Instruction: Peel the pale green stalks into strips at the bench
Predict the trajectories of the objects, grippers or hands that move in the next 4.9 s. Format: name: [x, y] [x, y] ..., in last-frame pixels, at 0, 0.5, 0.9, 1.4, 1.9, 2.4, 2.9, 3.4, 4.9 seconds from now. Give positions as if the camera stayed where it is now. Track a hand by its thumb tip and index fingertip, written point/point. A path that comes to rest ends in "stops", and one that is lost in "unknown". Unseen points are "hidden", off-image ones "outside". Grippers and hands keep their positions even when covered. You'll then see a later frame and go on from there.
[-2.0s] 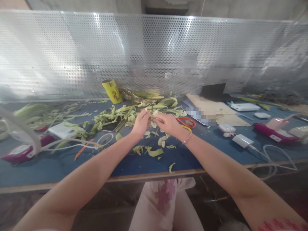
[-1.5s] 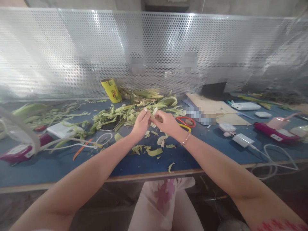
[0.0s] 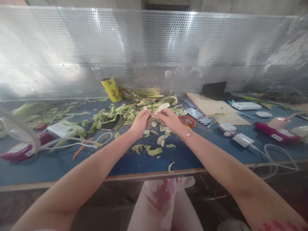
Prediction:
pale green husk strips: [155, 113] [155, 111] [154, 117] [157, 109] [151, 111] [149, 115] [152, 116] [153, 115] [155, 120]
left hand: [153, 110]/[148, 117] [152, 112]/[152, 112] [151, 112]/[150, 112] [154, 121]/[149, 109] [151, 111]/[151, 110] [152, 112]/[150, 117] [158, 120]/[155, 120] [158, 118]/[153, 101] [152, 117]/[153, 114]
right hand: [155, 114]/[159, 117] [158, 114]/[160, 112] [157, 115]/[159, 117] [160, 108]/[162, 111] [155, 114]/[156, 116] [155, 117]/[155, 103] [153, 117]/[149, 114] [153, 121]/[149, 116] [155, 120]/[150, 116]

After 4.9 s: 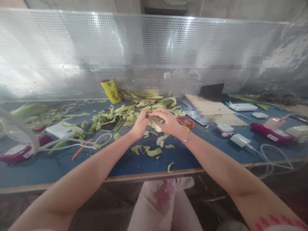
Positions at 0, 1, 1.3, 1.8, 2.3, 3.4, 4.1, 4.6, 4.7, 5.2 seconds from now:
pale green husk strips: [154, 121] [154, 113] [157, 111] [155, 110] [155, 110] [155, 114] [154, 112] [158, 110] [158, 110] [154, 113]
left hand: [151, 118]/[152, 115] [150, 115]/[150, 117] [151, 116]/[152, 117] [152, 118]/[154, 115] [154, 119]/[156, 110] [154, 118]/[157, 114] [151, 116]/[153, 111] [154, 118]/[156, 114] [154, 118]/[157, 115] [157, 121]/[160, 118]
right hand: [154, 121]/[149, 117] [157, 111]/[158, 117] [156, 112]/[158, 113] [156, 112]/[155, 116] [157, 112]/[156, 114] [156, 112]/[159, 115] [160, 107]/[160, 110] [162, 106]/[160, 107] [162, 107]/[160, 107] [156, 112]/[155, 112]

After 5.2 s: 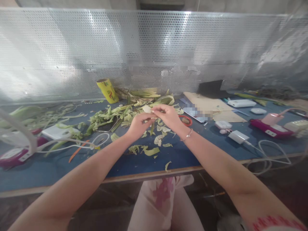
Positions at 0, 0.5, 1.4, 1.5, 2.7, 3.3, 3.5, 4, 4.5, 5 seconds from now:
pale green husk strips: [151, 112] [153, 111] [157, 113] [159, 119] [158, 115] [156, 119] [155, 120] [154, 120] [154, 118] [151, 115]
left hand: [154, 120]/[157, 117] [155, 121]/[159, 118] [155, 121]/[159, 120] [159, 125]/[163, 125] [159, 124]/[163, 124] [160, 125]/[163, 126] [160, 124]/[162, 124] [155, 121]/[158, 121] [154, 120]/[156, 119] [154, 119]/[155, 117]
right hand: [153, 111]/[152, 111] [155, 111]/[154, 109] [160, 105]/[158, 107] [156, 109]/[155, 116] [157, 108]/[158, 109] [154, 110]/[153, 112] [155, 109]/[154, 111] [153, 112]/[152, 115] stops

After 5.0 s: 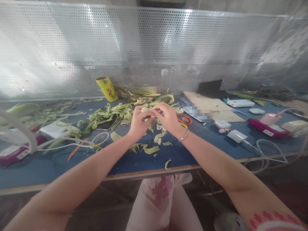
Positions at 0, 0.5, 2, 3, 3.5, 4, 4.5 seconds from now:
left hand: [154, 118]/[154, 116] [155, 119]/[155, 117] [154, 117]/[147, 114] [153, 116]/[147, 115] [152, 116]/[146, 115] [152, 114]/[150, 113] [152, 112]/[154, 110]

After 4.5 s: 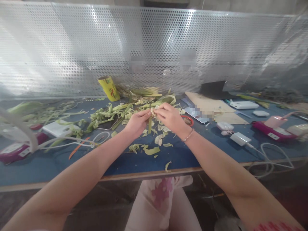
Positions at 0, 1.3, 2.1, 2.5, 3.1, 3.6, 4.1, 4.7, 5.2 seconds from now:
pale green husk strips: [152, 116] [155, 120] [155, 118] [153, 115] [152, 117] [152, 116] [153, 113] [152, 110] [151, 109]
left hand: [153, 113]/[155, 111] [151, 116]/[152, 115] [153, 116]/[152, 116] [152, 114]/[152, 114] [150, 115]/[150, 115] [152, 114]/[150, 115] [152, 112]/[150, 115] [150, 111]/[146, 114] [148, 110]/[144, 114]

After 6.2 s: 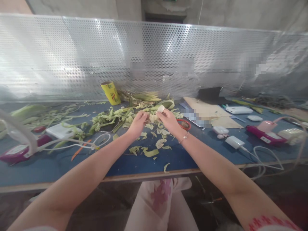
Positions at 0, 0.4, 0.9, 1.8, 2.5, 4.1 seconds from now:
pale green husk strips: [155, 116] [157, 115] [159, 116] [154, 117] [151, 119] [150, 119]
left hand: [148, 113]/[147, 118] [156, 119]/[154, 124] [159, 124]/[155, 127] [149, 115]/[147, 122] [146, 112]/[145, 118] [140, 107]/[142, 115]

